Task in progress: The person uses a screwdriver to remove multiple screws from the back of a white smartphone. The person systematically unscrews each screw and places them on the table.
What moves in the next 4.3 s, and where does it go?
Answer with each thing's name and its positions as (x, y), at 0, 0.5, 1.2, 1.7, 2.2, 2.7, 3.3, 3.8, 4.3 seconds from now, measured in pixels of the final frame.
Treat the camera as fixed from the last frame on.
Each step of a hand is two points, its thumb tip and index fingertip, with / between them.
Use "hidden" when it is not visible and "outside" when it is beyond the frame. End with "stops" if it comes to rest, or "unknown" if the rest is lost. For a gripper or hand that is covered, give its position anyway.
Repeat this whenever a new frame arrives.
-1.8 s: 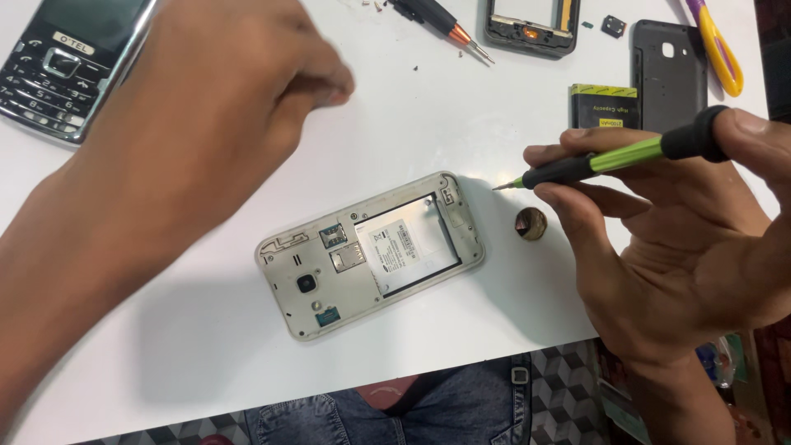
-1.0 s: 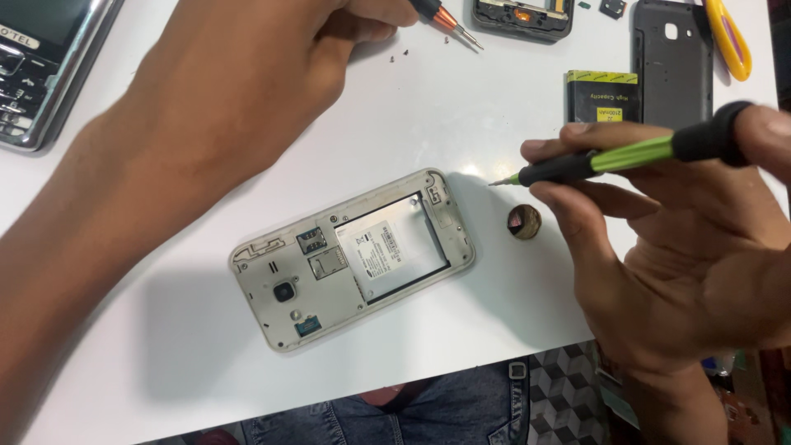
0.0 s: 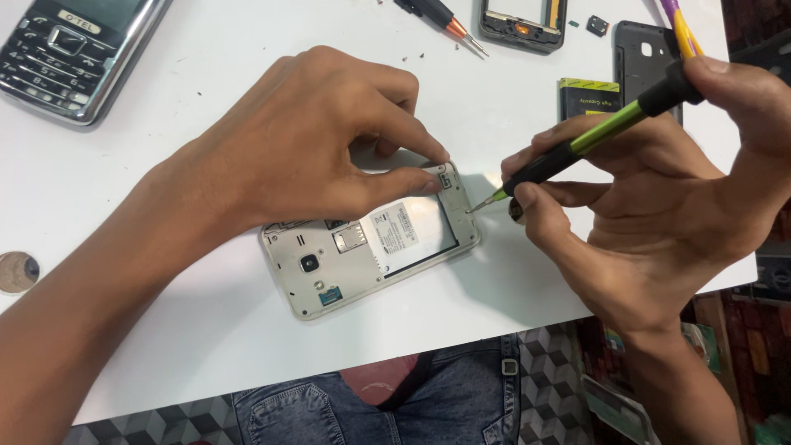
green and black screwdriver: (596, 136) (585, 150) (583, 145) (555, 163) (509, 166) (498, 163) (537, 178) (547, 185) (540, 170)
right hand: (528, 185)/(687, 64) (506, 193)/(650, 95) (510, 187)/(650, 93) (492, 209)/(627, 106) (490, 234)/(555, 129) (491, 214)/(570, 99) (515, 205)/(513, 134) (526, 243)/(604, 163) (520, 250)/(605, 131)

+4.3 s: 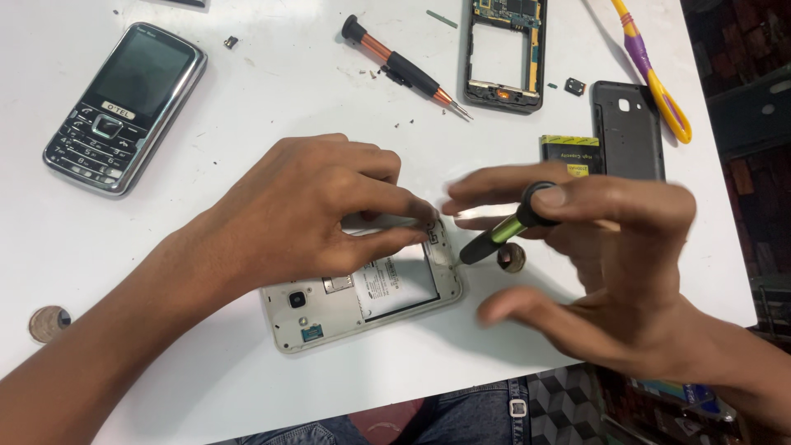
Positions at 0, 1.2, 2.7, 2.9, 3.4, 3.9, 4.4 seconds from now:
green and black screwdriver: (506, 230) (500, 260) (498, 246) (501, 265) (507, 254) (536, 226) (528, 233)
right hand: (497, 299)/(550, 201) (490, 297)/(536, 213) (491, 320)/(552, 225) (493, 315)/(522, 234) (494, 297)/(542, 214) (500, 266)/(557, 172) (502, 269)/(564, 171)

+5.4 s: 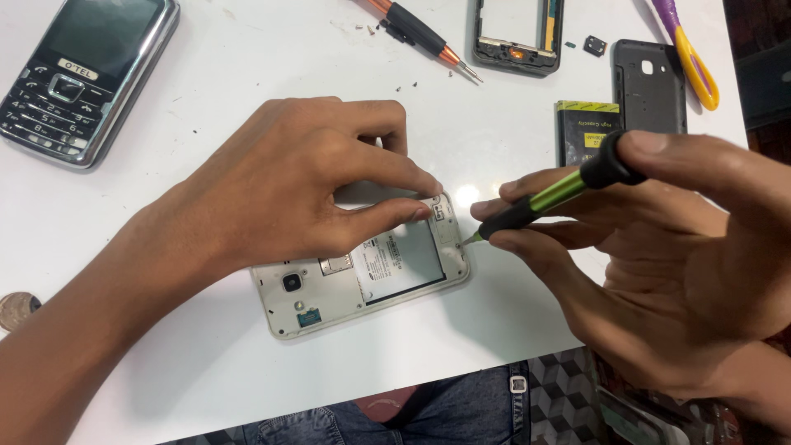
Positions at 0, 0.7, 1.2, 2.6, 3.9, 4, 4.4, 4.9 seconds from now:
green and black screwdriver: (554, 194) (569, 189) (562, 187) (538, 212) (540, 197) (538, 189) (541, 192) (559, 194)
right hand: (528, 238)/(619, 127) (533, 232)/(625, 119) (534, 231)/(614, 108) (509, 266)/(569, 170) (504, 241)/(552, 128) (515, 241)/(569, 132) (511, 241)/(582, 150) (505, 240)/(592, 130)

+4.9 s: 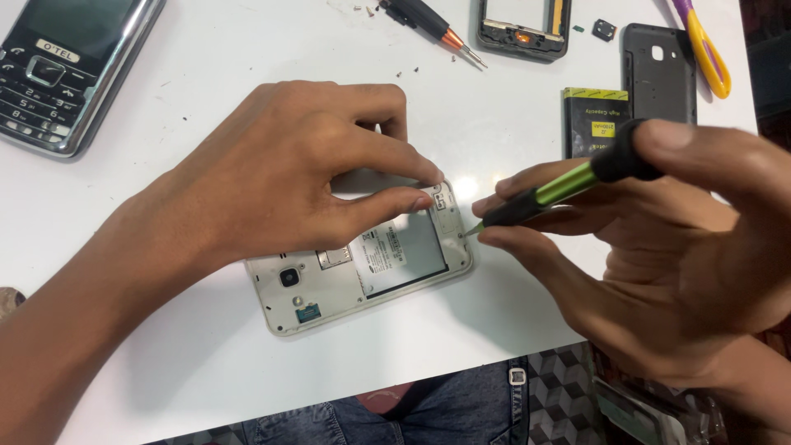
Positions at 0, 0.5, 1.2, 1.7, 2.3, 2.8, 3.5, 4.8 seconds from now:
green and black screwdriver: (564, 187) (590, 207) (550, 180) (485, 199) (466, 154) (459, 252) (442, 265) (499, 53)
left hand: (418, 206)/(418, 184) (416, 203)/(416, 183) (407, 206)/(417, 184) (400, 209)/(417, 183) (400, 200)/(414, 187) (411, 200)/(415, 182) (408, 197)/(409, 180) (398, 188)/(410, 172)
right hand: (506, 235)/(602, 118) (521, 258)/(522, 200) (545, 183)/(530, 139) (489, 200)/(470, 173) (494, 170)/(447, 130) (493, 258)/(437, 213) (500, 243)/(446, 214) (506, 105)/(477, 71)

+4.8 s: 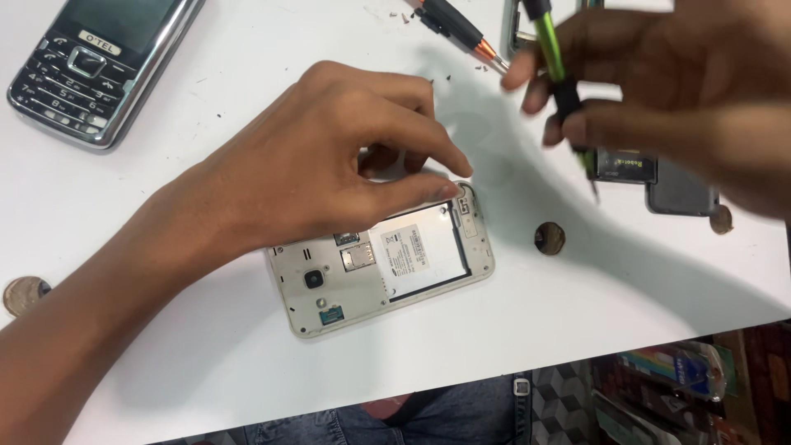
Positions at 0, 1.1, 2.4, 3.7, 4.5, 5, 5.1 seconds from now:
green and black screwdriver: (556, 68) (467, 92) (431, 156) (392, 145) (404, 180) (415, 231) (421, 214)
left hand: (446, 195)/(459, 180) (355, 325)/(312, 217) (361, 329)/(321, 238) (363, 328)/(327, 235) (362, 336)/(324, 237) (357, 326)/(320, 232) (355, 327)/(318, 231)
right hand: (557, 120)/(530, 84) (432, 163)/(537, 21) (416, 216)/(429, 126) (419, 187)/(466, 80) (400, 231)/(462, 153) (380, 251)/(411, 189) (391, 235)/(420, 170)

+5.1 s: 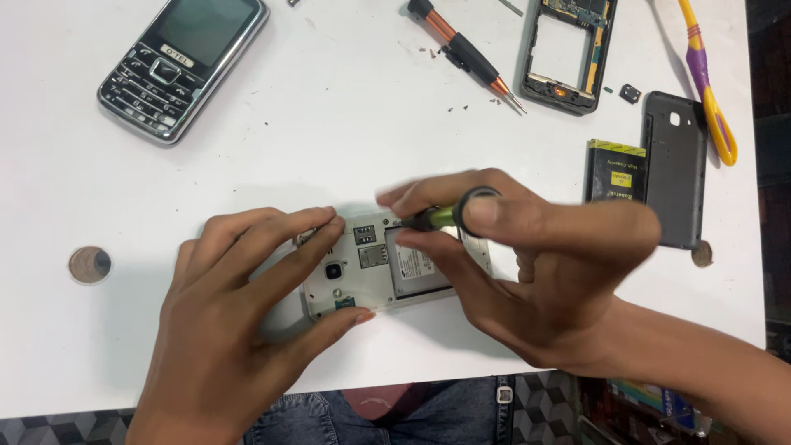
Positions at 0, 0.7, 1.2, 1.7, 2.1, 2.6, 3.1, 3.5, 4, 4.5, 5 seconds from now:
green and black screwdriver: (441, 218) (439, 158) (434, 177) (422, 210) (416, 193) (447, 192) (446, 182) (449, 169) (447, 191) (438, 205) (450, 181)
right hand: (410, 238)/(451, 180) (421, 231)/(472, 141) (408, 234)/(474, 131) (408, 254)/(456, 163) (407, 240)/(462, 153) (440, 231)/(498, 146) (439, 239)/(488, 152) (433, 226)/(477, 127) (423, 240)/(483, 149) (433, 243)/(476, 175) (434, 224)/(502, 136)

